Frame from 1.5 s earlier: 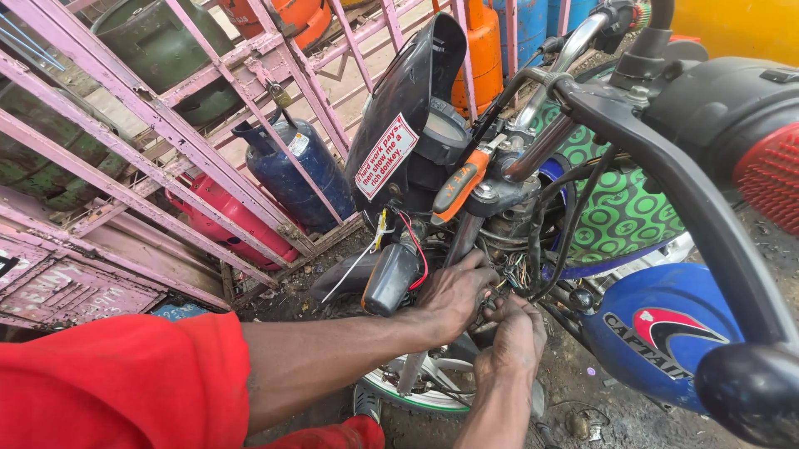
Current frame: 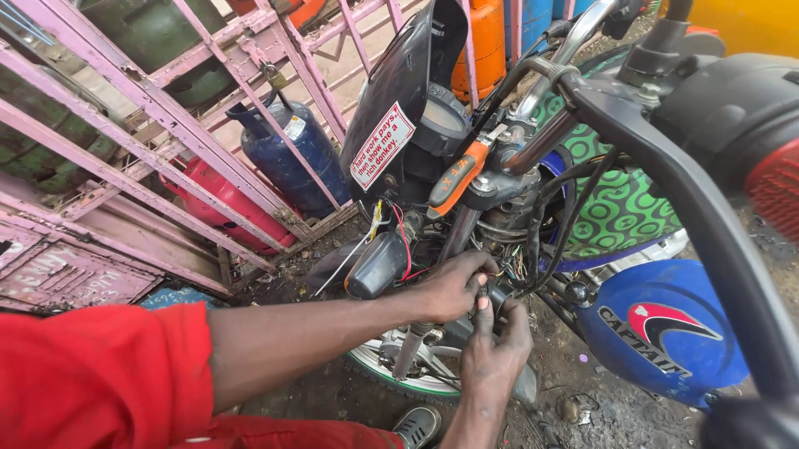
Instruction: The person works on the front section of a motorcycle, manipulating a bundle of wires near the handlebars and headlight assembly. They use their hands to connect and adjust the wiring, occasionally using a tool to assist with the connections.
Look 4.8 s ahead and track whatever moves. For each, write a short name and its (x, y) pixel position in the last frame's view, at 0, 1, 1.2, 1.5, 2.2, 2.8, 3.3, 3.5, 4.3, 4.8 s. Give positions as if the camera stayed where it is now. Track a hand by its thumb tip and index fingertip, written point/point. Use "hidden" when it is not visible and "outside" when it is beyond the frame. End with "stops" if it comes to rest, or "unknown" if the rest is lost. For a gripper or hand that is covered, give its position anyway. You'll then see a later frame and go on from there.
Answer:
black electrical tape roll: (496, 303) (487, 295) (490, 290) (506, 300) (498, 311) (488, 307) (482, 281) (486, 293) (489, 290) (496, 290)
left hand: (481, 278)/(495, 274) (480, 322)/(509, 276) (490, 313)/(504, 276) (494, 302)/(500, 288) (485, 284)/(481, 284) (470, 277)/(494, 273) (475, 280)/(474, 282) (472, 290)/(475, 281) (470, 285)/(476, 280) (456, 285)/(484, 278)
right hand: (486, 298)/(484, 306) (507, 292)/(504, 292) (505, 302)/(503, 293) (498, 307)/(499, 296) (486, 297)/(486, 301) (485, 298)/(480, 299) (489, 288)/(482, 283) (495, 294)/(484, 287) (491, 289)/(486, 285) (505, 294)/(498, 296)

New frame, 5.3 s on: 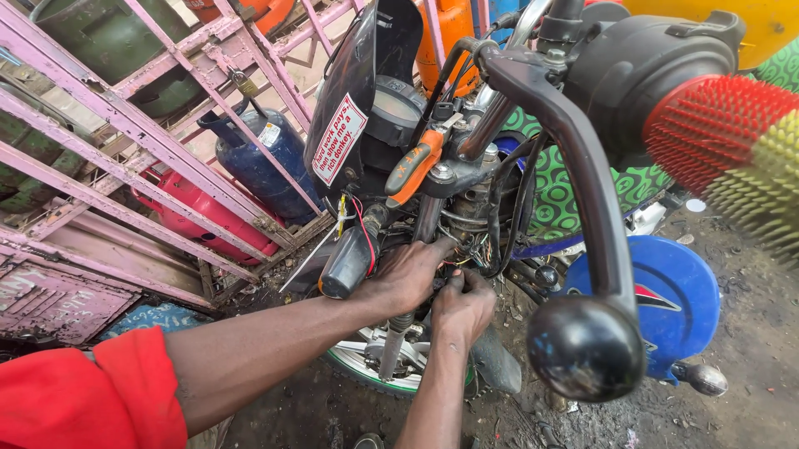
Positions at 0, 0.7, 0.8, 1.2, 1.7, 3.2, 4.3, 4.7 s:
black electrical tape roll: (449, 282) (450, 274) (450, 272) (457, 268) (464, 245) (461, 253) (458, 247) (459, 245)
bundle of motorcycle wires: (467, 258) (469, 257) (469, 257) (469, 251) (481, 245) (474, 252) (475, 242) (477, 242)
left hand: (436, 264)/(451, 261) (445, 261)/(451, 265) (446, 262)/(451, 265) (442, 265)/(453, 269) (442, 271)/(449, 274) (453, 261)/(448, 264) (437, 260)/(458, 269) (444, 262)/(455, 262)
right hand: (459, 275)/(455, 273) (464, 279)/(460, 272) (462, 281)/(456, 275) (458, 279)/(466, 265) (470, 247)/(471, 247) (443, 280)/(482, 262) (472, 248)/(468, 243) (466, 259)/(472, 247)

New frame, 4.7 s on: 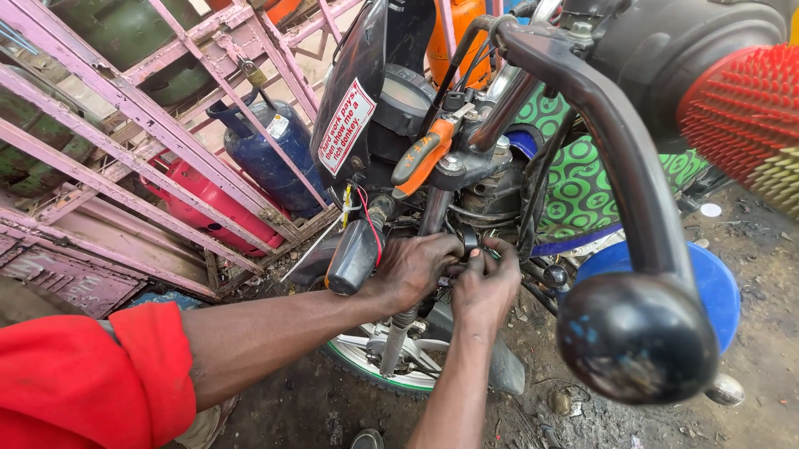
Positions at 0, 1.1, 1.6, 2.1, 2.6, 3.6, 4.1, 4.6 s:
black electrical tape roll: (468, 239) (475, 251) (469, 281) (480, 243) (468, 238) (464, 283) (467, 276) (475, 255)
bundle of motorcycle wires: (487, 237) (487, 242) (483, 250) (459, 271) (466, 265) (486, 246) (484, 246) (464, 248)
left hand: (452, 257)/(464, 257) (462, 258)/(463, 263) (461, 262)/(462, 261) (457, 262)/(459, 267) (455, 259)/(469, 262) (454, 275)/(468, 257) (455, 266)/(464, 265) (452, 262)/(459, 255)
right hand: (475, 254)/(482, 242) (471, 264)/(486, 259) (460, 288)/(482, 287) (488, 253)/(501, 247) (464, 279)/(483, 228) (449, 295)/(471, 276) (459, 286)/(479, 270) (480, 266)/(493, 259)

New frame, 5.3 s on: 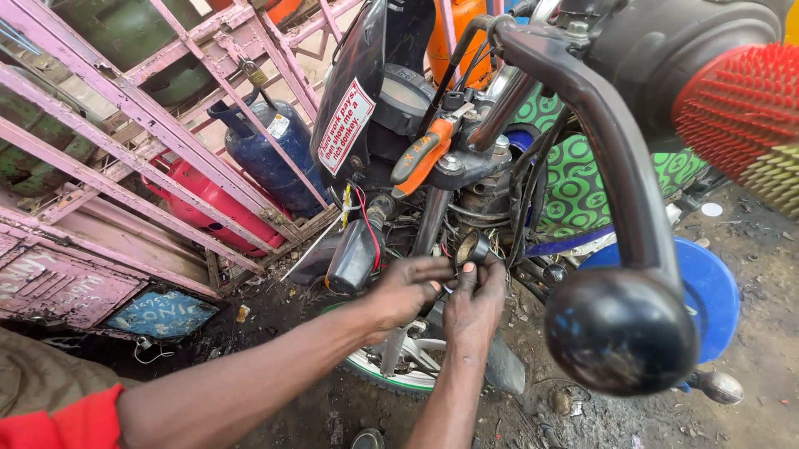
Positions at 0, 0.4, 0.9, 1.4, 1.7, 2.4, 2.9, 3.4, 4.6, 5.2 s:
black electrical tape roll: (472, 251) (466, 239) (489, 247) (466, 263) (453, 273) (476, 244) (486, 229) (480, 235) (461, 284) (447, 299)
bundle of motorcycle wires: (452, 256) (450, 246) (465, 245) (466, 255) (472, 247) (458, 254) (462, 251) (466, 249) (479, 251) (481, 251)
left hand: (437, 293)/(451, 262) (465, 259)/(460, 255) (470, 258)/(471, 242) (462, 267)/(463, 267) (456, 255)/(442, 267) (455, 255)/(454, 249) (462, 276)/(469, 239) (470, 261)/(480, 249) (464, 270)/(445, 273) (468, 253)/(466, 270)
right hand: (474, 264)/(476, 256) (475, 240)/(487, 243) (490, 226)/(489, 238) (477, 269)/(471, 247) (476, 264)/(465, 258) (475, 269)/(495, 238) (487, 247)/(482, 239) (484, 252)/(479, 248) (485, 282)/(473, 287) (472, 282)/(462, 283)

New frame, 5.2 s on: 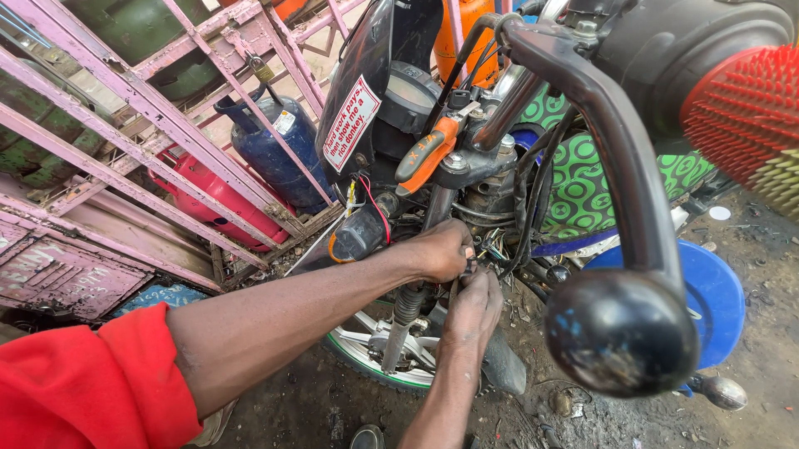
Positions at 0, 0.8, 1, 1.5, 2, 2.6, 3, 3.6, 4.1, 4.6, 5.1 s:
black electrical tape roll: (449, 297) (428, 320) (380, 422) (385, 407) hidden hidden hidden hidden hidden hidden hidden
bundle of motorcycle wires: (484, 249) (486, 251) (487, 252) (480, 256) (479, 258) (467, 274) (459, 271) (443, 272) (443, 276) (433, 283) (459, 289)
left hand: (470, 251)/(469, 267) (462, 270)/(470, 269) (461, 274)/(471, 278) (457, 259)/(442, 268) (446, 266)/(454, 272) (443, 292)/(463, 285) (457, 262)/(458, 260) (425, 251)/(431, 264) (428, 259)/(435, 268) (416, 268)/(432, 267) (427, 326)/(448, 274)
right hand: (475, 279)/(465, 281) (439, 295)/(425, 318) (391, 384)/(377, 406) (390, 389)/(374, 410) (464, 294)/(514, 274) (438, 302)/(457, 284) (467, 306)/(497, 285) (443, 324)/(441, 317) (446, 322)/(448, 324) (403, 311)/(417, 301) (471, 326)/(476, 312)

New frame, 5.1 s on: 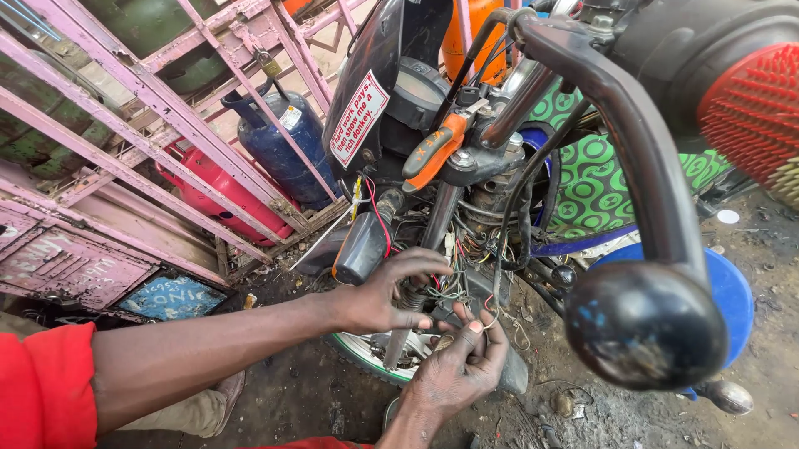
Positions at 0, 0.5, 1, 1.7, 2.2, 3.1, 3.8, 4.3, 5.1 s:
bundle of motorcycle wires: (464, 289) (453, 287) (446, 281) (446, 280) (443, 280) (456, 285) (456, 262) (459, 255) (453, 263)
left hand: (431, 325)/(453, 274) (430, 273)/(440, 280) (406, 254)/(416, 261) (395, 255)/(404, 259) (401, 264)/(405, 267) (424, 271)/(438, 238) (378, 274)/(384, 270) (367, 270)/(376, 258) (433, 269)/(444, 255)
right hand: (475, 326)/(481, 313) (449, 319)/(461, 300) (465, 314)/(463, 305) (469, 334)/(461, 330) (435, 295)/(453, 289) (475, 319)/(479, 311) (462, 281)/(465, 279) (445, 285)/(441, 282) (440, 292)/(448, 300)

